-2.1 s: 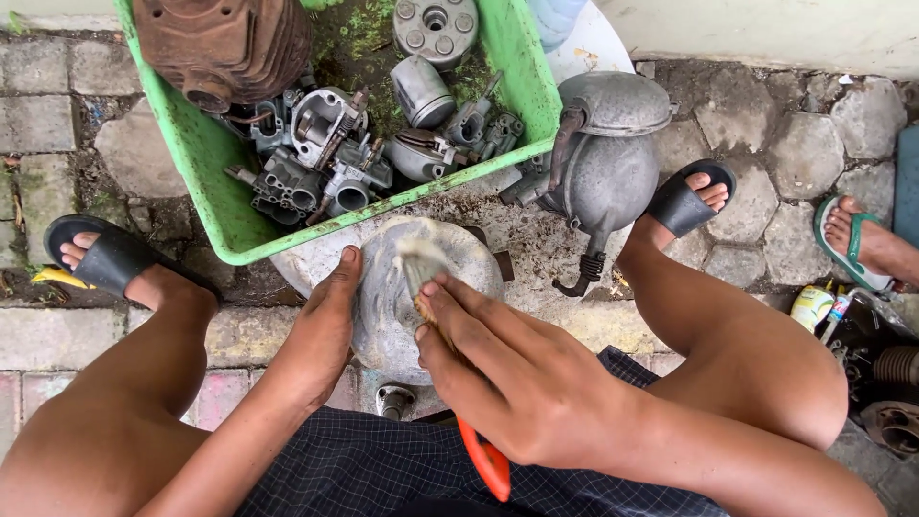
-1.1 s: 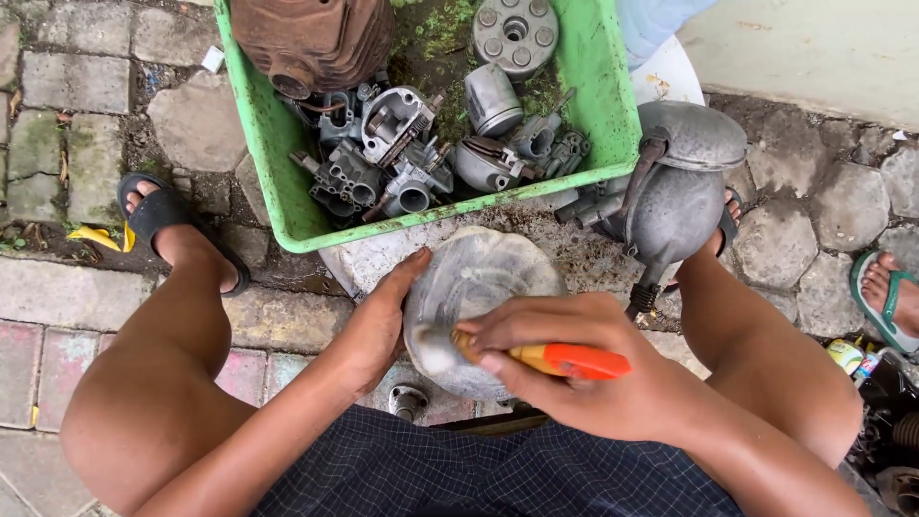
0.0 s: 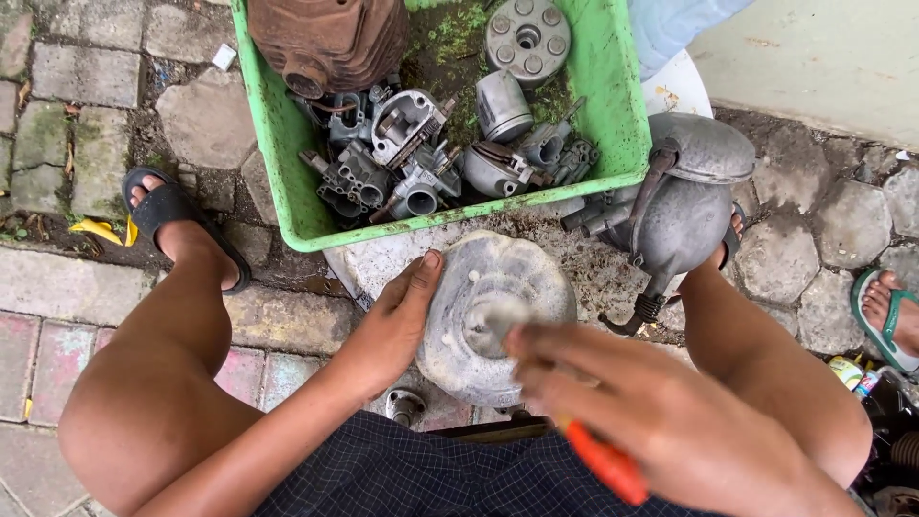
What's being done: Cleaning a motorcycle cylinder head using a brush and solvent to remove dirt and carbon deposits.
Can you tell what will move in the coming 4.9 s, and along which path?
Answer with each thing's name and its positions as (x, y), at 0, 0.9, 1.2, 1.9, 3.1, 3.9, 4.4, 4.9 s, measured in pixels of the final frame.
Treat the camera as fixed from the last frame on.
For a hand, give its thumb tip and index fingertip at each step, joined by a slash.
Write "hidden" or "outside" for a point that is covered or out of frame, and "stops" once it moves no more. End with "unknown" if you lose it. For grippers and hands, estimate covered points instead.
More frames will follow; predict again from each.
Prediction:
paintbrush with orange-tipped wooden handle: (557, 405) (601, 370) (558, 373) (534, 376) (500, 412) (541, 409) (573, 356) (587, 340)
left hand: (431, 259)/(435, 249) (429, 255)/(429, 258) (430, 258)/(434, 273) (417, 263)/(446, 246) stops
right hand: (557, 403)/(526, 400) (560, 380)/(552, 358) (526, 378)/(511, 352) (486, 377)/(511, 388) (458, 420)/(456, 407) (499, 410)/(512, 415) (540, 343)/(559, 368) (553, 323)/(575, 339)

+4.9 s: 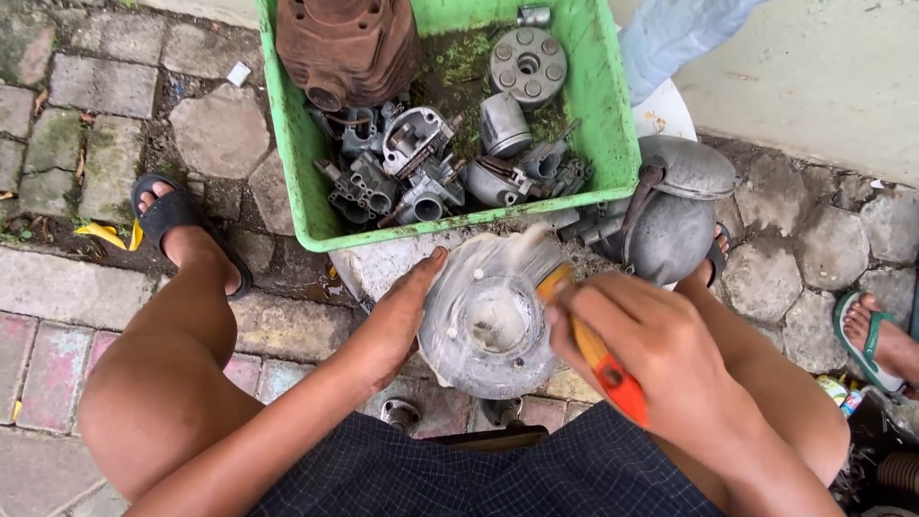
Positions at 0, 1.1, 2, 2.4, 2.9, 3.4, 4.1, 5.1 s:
paintbrush with orange-tipped wooden handle: (583, 330) (625, 365) (578, 452) (536, 420) (547, 334) (529, 365) (642, 352) (640, 335)
left hand: (429, 264)/(448, 255) (440, 256)/(425, 265) (437, 259)/(423, 271) (435, 256)/(453, 271) (422, 260)/(445, 254) (422, 254)/(427, 270) (428, 261)/(455, 261) (490, 327)/(424, 262)
right hand: (552, 315)/(572, 330) (586, 370)/(588, 376) (519, 448)/(540, 451) (489, 397)/(526, 408) (508, 322)/(524, 333) (486, 364)/(496, 382) (595, 360)/(586, 370) (590, 339)/(586, 337)

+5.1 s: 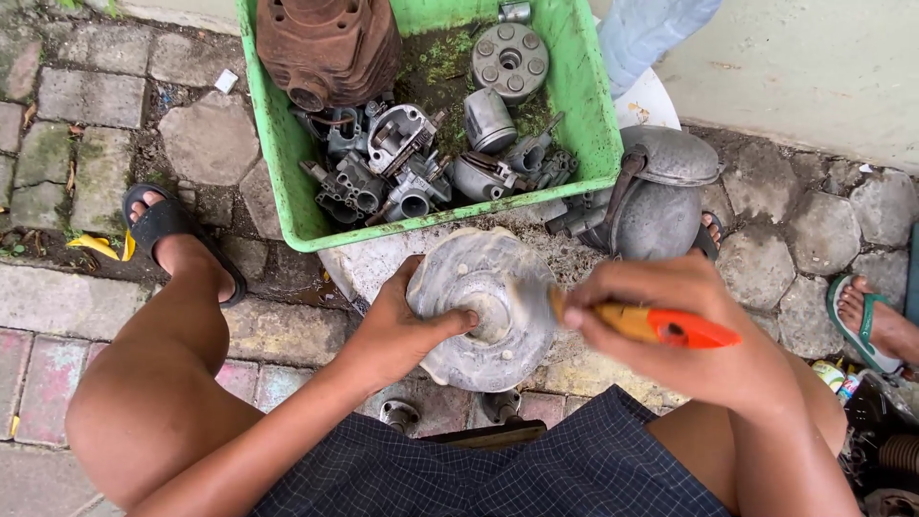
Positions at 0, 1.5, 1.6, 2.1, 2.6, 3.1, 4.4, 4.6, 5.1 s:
paintbrush with orange-tipped wooden handle: (620, 317) (687, 279) (687, 284) (647, 294) (632, 312) (613, 299) (636, 376) (631, 405) (598, 442)
left hand: (478, 319)/(413, 259) (491, 317)/(500, 320) (484, 312)/(498, 315) (471, 338)/(502, 354) (491, 368)/(504, 370) (496, 385)/(477, 285) (493, 386)/(495, 247) stops
right hand: (571, 324)/(568, 323) (646, 257)/(646, 249) (645, 263)/(647, 258) (606, 285)/(610, 279) (591, 299)/(608, 325) (576, 287)/(595, 308) (603, 371)/(618, 389) (599, 402)/(614, 407) (574, 442)/(582, 433)

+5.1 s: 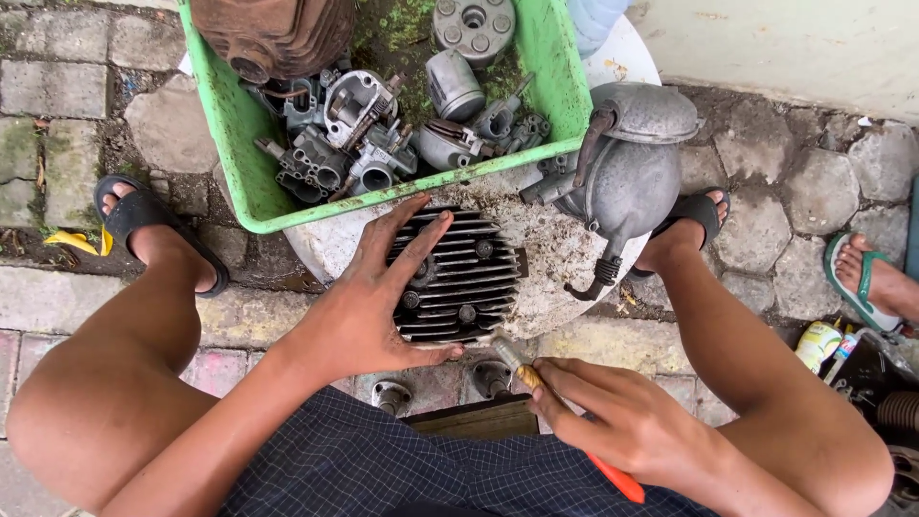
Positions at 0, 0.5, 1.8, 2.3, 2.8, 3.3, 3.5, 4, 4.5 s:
paintbrush with orange-tipped wooden handle: (566, 411) (579, 399) (552, 367) (524, 403) (551, 407) (510, 447) (511, 419) (463, 452) (471, 450)
left hand: (460, 357)/(447, 214) (458, 360)/(446, 215) (460, 358)/(446, 211) (458, 362)/(445, 214) (447, 376)/(445, 216) (414, 358)/(446, 215) (412, 360)/(443, 214) (424, 362)/(444, 218) (413, 358)/(443, 222)
right hand: (541, 412)/(549, 402) (558, 410)/(565, 395) (518, 378)/(514, 363) (505, 396)/(504, 380) (531, 426)/(513, 399) (505, 441)/(494, 430) (507, 405)/(496, 397) (453, 454)/(441, 438) (458, 447)/(447, 419)

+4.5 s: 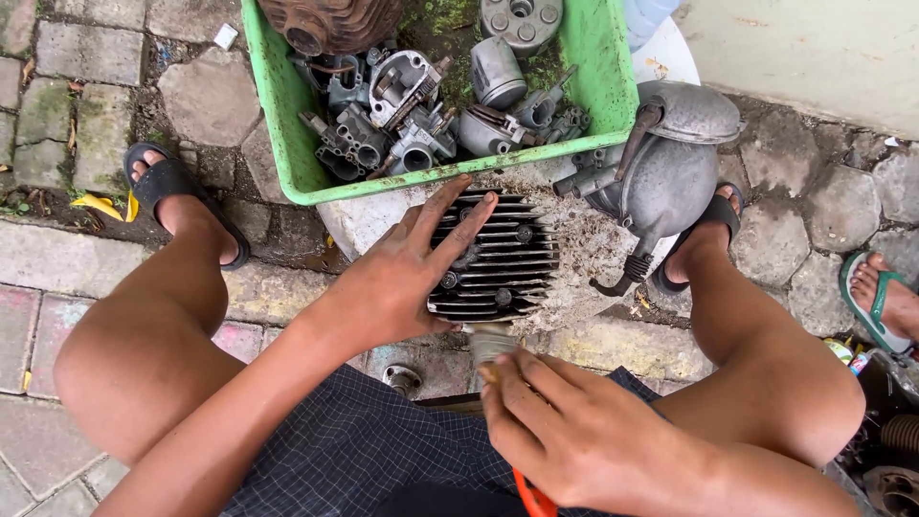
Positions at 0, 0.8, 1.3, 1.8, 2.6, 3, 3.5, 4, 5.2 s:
paintbrush with orange-tipped wooden handle: (513, 424) (513, 430) (511, 396) (479, 397) (522, 358) (512, 380) (590, 319) (583, 360) (658, 212)
left hand: (446, 335)/(493, 200) (409, 311)/(488, 197) (397, 303)/(487, 201) (404, 309)/(459, 183) (428, 343)/(445, 181) (454, 337)/(450, 187) (467, 347)/(452, 183) (477, 338)/(453, 183) (489, 325)/(446, 194)
right hand: (500, 419)/(489, 392) (498, 403)/(486, 392) (517, 379)/(500, 368) (471, 394)/(464, 378) (479, 367)/(480, 346) (493, 399)/(467, 373) (550, 322)/(543, 296) (565, 360)/(536, 352) (615, 193)/(623, 225)

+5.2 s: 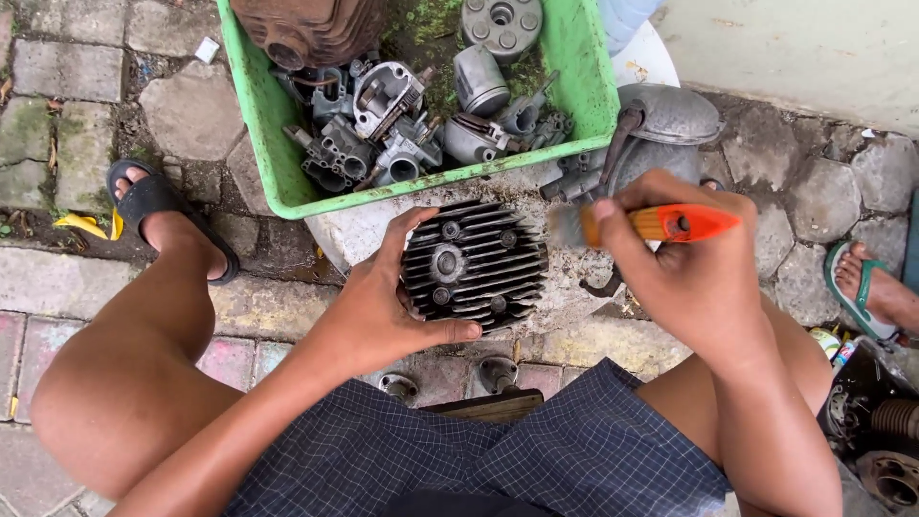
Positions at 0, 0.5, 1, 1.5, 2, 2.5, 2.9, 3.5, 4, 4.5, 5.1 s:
paintbrush with orange-tipped wooden handle: (639, 224) (597, 291) (618, 233) (600, 211) (618, 199) (616, 207) (551, 282) (579, 285) (599, 261) (617, 233) (593, 282)
left hand: (479, 339)/(433, 210) (488, 351)/(403, 243) (488, 355)/(410, 256) (485, 358)/(403, 256) (487, 352)/(411, 251) (487, 353)/(406, 250) (488, 354)/(405, 248) (487, 353)/(406, 248) (490, 350)/(411, 246) stops
right hand: (597, 207)/(605, 237) (549, 287)/(565, 304) (589, 213)/(599, 247) (578, 193)/(583, 234) (597, 172)/(613, 212) (588, 190)/(596, 221) (517, 272)/(522, 301) (540, 261)/(564, 302) (560, 242)/(579, 282) (577, 218)/(573, 245) (551, 266)/(560, 281)

